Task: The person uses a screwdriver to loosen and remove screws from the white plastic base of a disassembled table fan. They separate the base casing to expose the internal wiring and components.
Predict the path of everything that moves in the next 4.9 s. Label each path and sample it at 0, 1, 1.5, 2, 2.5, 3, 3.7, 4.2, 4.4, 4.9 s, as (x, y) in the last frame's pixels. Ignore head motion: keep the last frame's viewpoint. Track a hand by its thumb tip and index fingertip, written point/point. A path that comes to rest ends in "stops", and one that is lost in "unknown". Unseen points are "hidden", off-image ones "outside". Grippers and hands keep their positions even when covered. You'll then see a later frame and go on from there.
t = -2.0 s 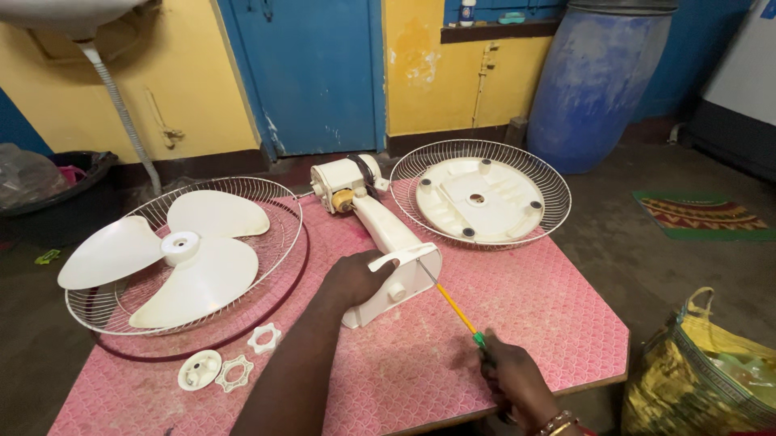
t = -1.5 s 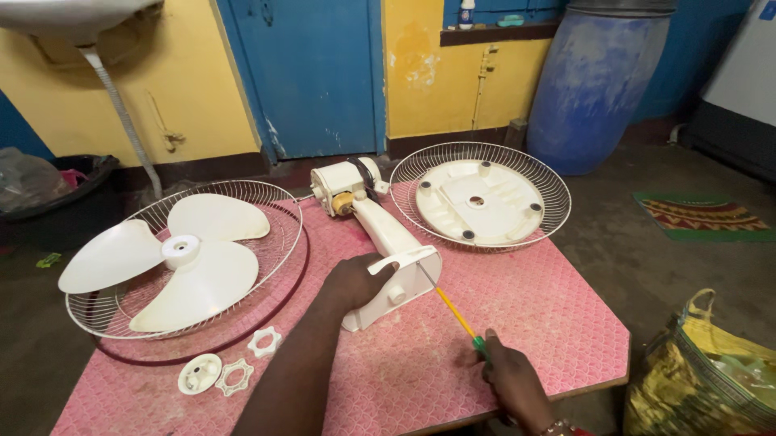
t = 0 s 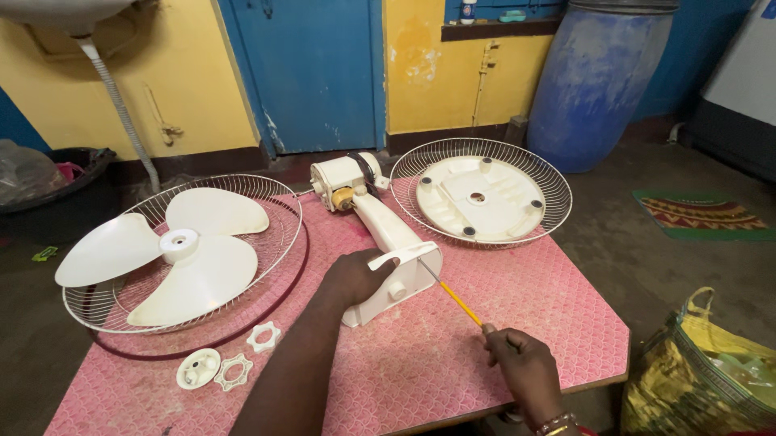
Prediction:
yellow screwdriver with green handle: (464, 308) (462, 310) (463, 310) (464, 312) (480, 290) (468, 242) (460, 239) (456, 244) (454, 246) (448, 246)
left hand: (396, 261)/(386, 257) (395, 260)/(384, 257) (403, 264)/(420, 255) (412, 262)/(418, 262) (417, 267)/(422, 258) (416, 266)/(418, 263) (415, 264)/(415, 261) (429, 266)/(431, 261) (430, 266)/(433, 262) (282, 333)/(279, 324)
right hand: (488, 330)/(489, 355) (479, 335)/(493, 353) (485, 326)/(478, 348) (478, 336)/(482, 342) (495, 320)/(488, 341) (471, 268)/(460, 272) (469, 267)/(460, 270) (464, 267)/(456, 272) (463, 270)/(455, 274) (458, 269)/(450, 275)

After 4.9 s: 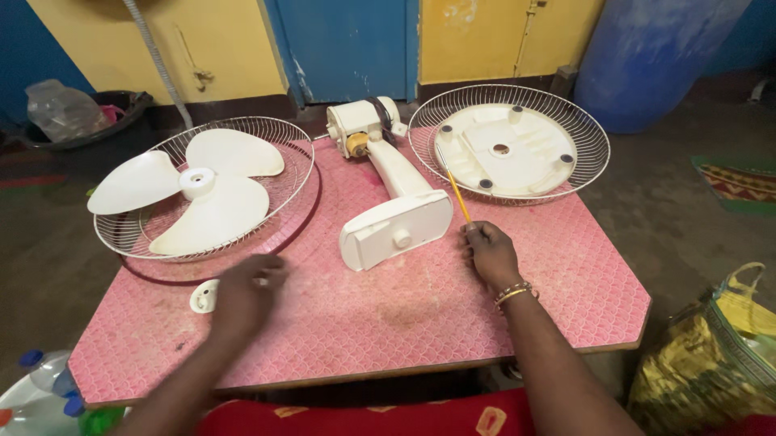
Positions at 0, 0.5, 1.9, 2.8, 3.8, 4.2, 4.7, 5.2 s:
yellow screwdriver with green handle: (461, 201) (459, 207) (481, 271) (471, 272) (470, 274) (472, 278) (513, 251) (501, 246)
white fan stand with motor: (395, 180) (395, 180) (399, 173) (397, 175) (397, 177) (398, 175) (398, 179) (407, 200)
left hand: (283, 273)/(281, 264) (192, 299)/(195, 294) (407, 210)/(402, 196) (410, 211)/(402, 199) (409, 211)/(402, 199) (416, 230)/(391, 213) (416, 238)/(398, 220) (423, 266)/(405, 245)
right hand: (468, 226)/(460, 232) (467, 230)/(461, 237) (500, 290)/(504, 302) (488, 290)/(494, 303) (485, 291)/(495, 303) (488, 295)/(495, 309) (515, 280)/(508, 283) (479, 239)/(467, 264)

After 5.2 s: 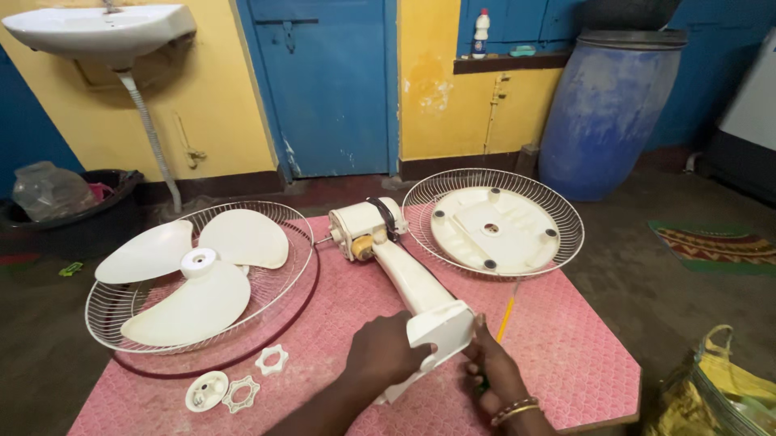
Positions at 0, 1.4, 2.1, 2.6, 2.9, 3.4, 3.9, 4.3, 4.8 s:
yellow screwdriver with green handle: (503, 325) (482, 329) (487, 326) (509, 316) (517, 308) (456, 287) (447, 291) (408, 305) (395, 323)
white fan stand with motor: (410, 282) (409, 292) (412, 294) (427, 279) (420, 265) (393, 282) (396, 288) (387, 279) (383, 284)
left hand: (432, 352)/(411, 330) (413, 258)/(396, 267) (415, 258)/(407, 268) (426, 237)/(425, 239) (401, 215)/(421, 218) (359, 255)/(392, 242) (362, 261)/(385, 255) (377, 270)/(384, 267) (376, 265)/(380, 272)
right hand: (482, 319)/(472, 344) (451, 339)/(446, 354) (452, 343)/(446, 354) (470, 339)/(463, 340) (466, 353)/(479, 316) (447, 338)/(458, 295) (454, 340)/(465, 290) (442, 334)/(432, 295) (431, 333)/(419, 300)

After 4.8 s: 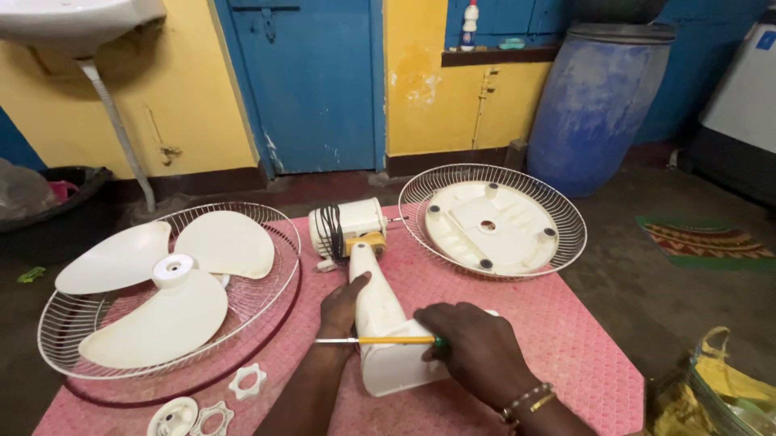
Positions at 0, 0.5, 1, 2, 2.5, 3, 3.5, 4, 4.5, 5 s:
yellow screwdriver with green handle: (390, 340) (404, 333) (464, 364) (454, 404) (454, 401) (535, 340) (512, 308) (514, 294) (505, 368) (506, 374)
white fan stand with motor: (376, 294) (380, 288) (375, 288) (376, 288) (372, 285) (381, 290) (386, 281) stops
left hand: (367, 273)/(372, 279) (372, 278)/(370, 285) (403, 303)/(409, 302) (411, 306)/(429, 307) (410, 310)/(422, 300) (381, 273)/(334, 285) (408, 276)/(360, 284) (408, 269)/(360, 281) (437, 286)/(452, 291) (440, 287)/(448, 293)
right hand: (430, 351)/(417, 315) (437, 346)/(425, 310) (477, 399)/(478, 389) outside outside/(480, 435) (514, 361)/(513, 378) (485, 311)/(500, 314) (499, 304)/(504, 305) (529, 396)/(531, 385) (530, 400)/(536, 396)

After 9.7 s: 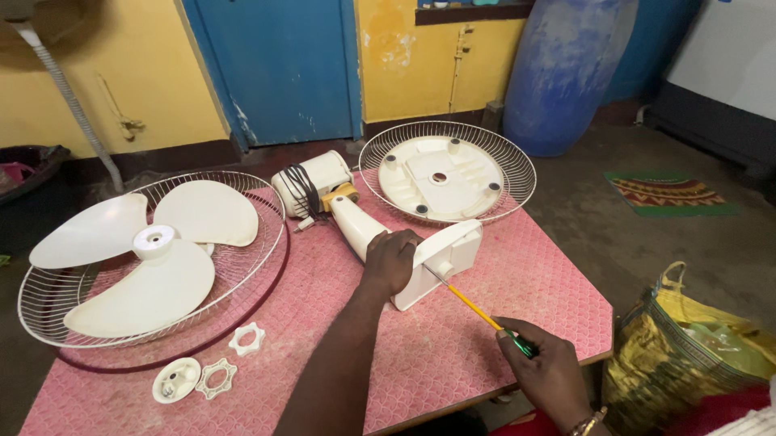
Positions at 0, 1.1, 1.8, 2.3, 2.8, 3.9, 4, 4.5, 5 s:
right hand: (498, 337)/(502, 327) (507, 324)/(523, 336) (509, 318)/(524, 329) (505, 326)/(517, 358) (508, 321)/(510, 355) (495, 340)/(508, 359) (501, 330)/(509, 348) (509, 332)/(519, 347) (508, 331)/(511, 360)

